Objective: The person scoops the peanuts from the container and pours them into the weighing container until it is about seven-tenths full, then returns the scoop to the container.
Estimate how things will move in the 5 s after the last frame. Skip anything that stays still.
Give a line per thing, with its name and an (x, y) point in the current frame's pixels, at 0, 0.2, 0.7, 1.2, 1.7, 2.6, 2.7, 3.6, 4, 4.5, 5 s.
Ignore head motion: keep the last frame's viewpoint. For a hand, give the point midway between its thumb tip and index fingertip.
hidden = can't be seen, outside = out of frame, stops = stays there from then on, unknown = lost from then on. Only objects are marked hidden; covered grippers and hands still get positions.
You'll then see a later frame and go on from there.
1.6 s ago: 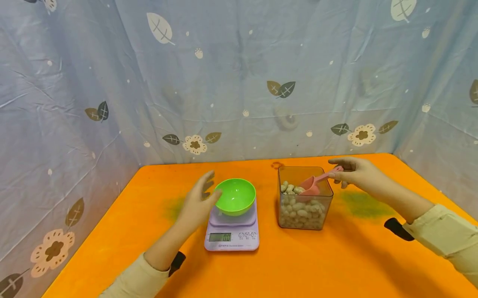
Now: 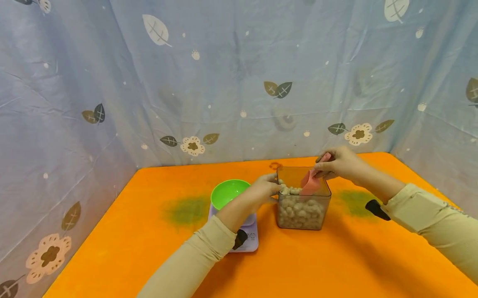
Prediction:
pink plastic scoop: (312, 178) (308, 177) (310, 177) (298, 176) (300, 176) (311, 173) (312, 173) (311, 161) (294, 161) (271, 166) (261, 167)
scoopful of peanuts: hidden hidden hidden hidden (288, 187) (296, 179) (296, 178) (291, 166) (275, 167) (255, 174) (231, 201)
left hand: (285, 180) (285, 180) (284, 180) (283, 181) (283, 181) (278, 182) (278, 183) (220, 179) (208, 191) (213, 198) (213, 198)
right hand: (317, 164) (311, 165) (308, 167) (300, 170) (308, 166) (327, 162) (330, 162) (332, 153) (313, 153) (286, 157) (272, 156)

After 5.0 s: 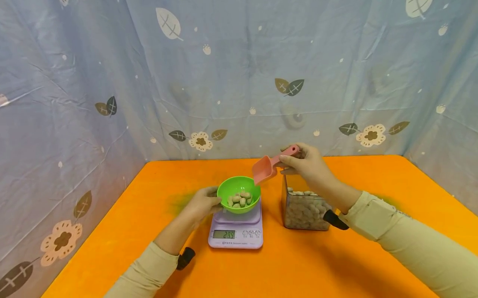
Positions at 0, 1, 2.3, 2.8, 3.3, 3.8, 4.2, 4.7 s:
pink plastic scoop: (270, 165) (335, 161) (317, 177) (314, 179) (315, 180) (315, 179) (316, 177) (325, 174)
left hand: (220, 194) (240, 178) (293, 182) stops
right hand: (282, 154) (351, 146) (315, 167) (316, 166) (319, 167) (321, 167) (330, 166) (345, 163)

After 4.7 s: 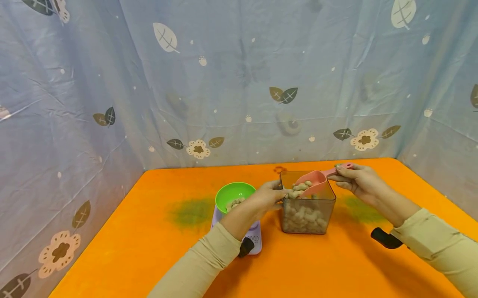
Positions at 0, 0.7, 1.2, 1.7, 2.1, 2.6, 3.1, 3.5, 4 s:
pink plastic scoop: (319, 179) (325, 171) (317, 164) (294, 164) (281, 166) (270, 174) (263, 176) (279, 170) (310, 165)
scoopful of peanuts: (300, 188) (304, 176) (295, 169) (272, 169) (261, 172) (252, 181) (240, 204) stops
left hand: (287, 186) (283, 185) (253, 176) (219, 177) (216, 184) (219, 195) (218, 198) (218, 199) (215, 195)
right hand: (338, 168) (349, 163) (341, 156) (316, 155) (302, 157) (287, 164) (277, 167) (295, 159) (332, 154)

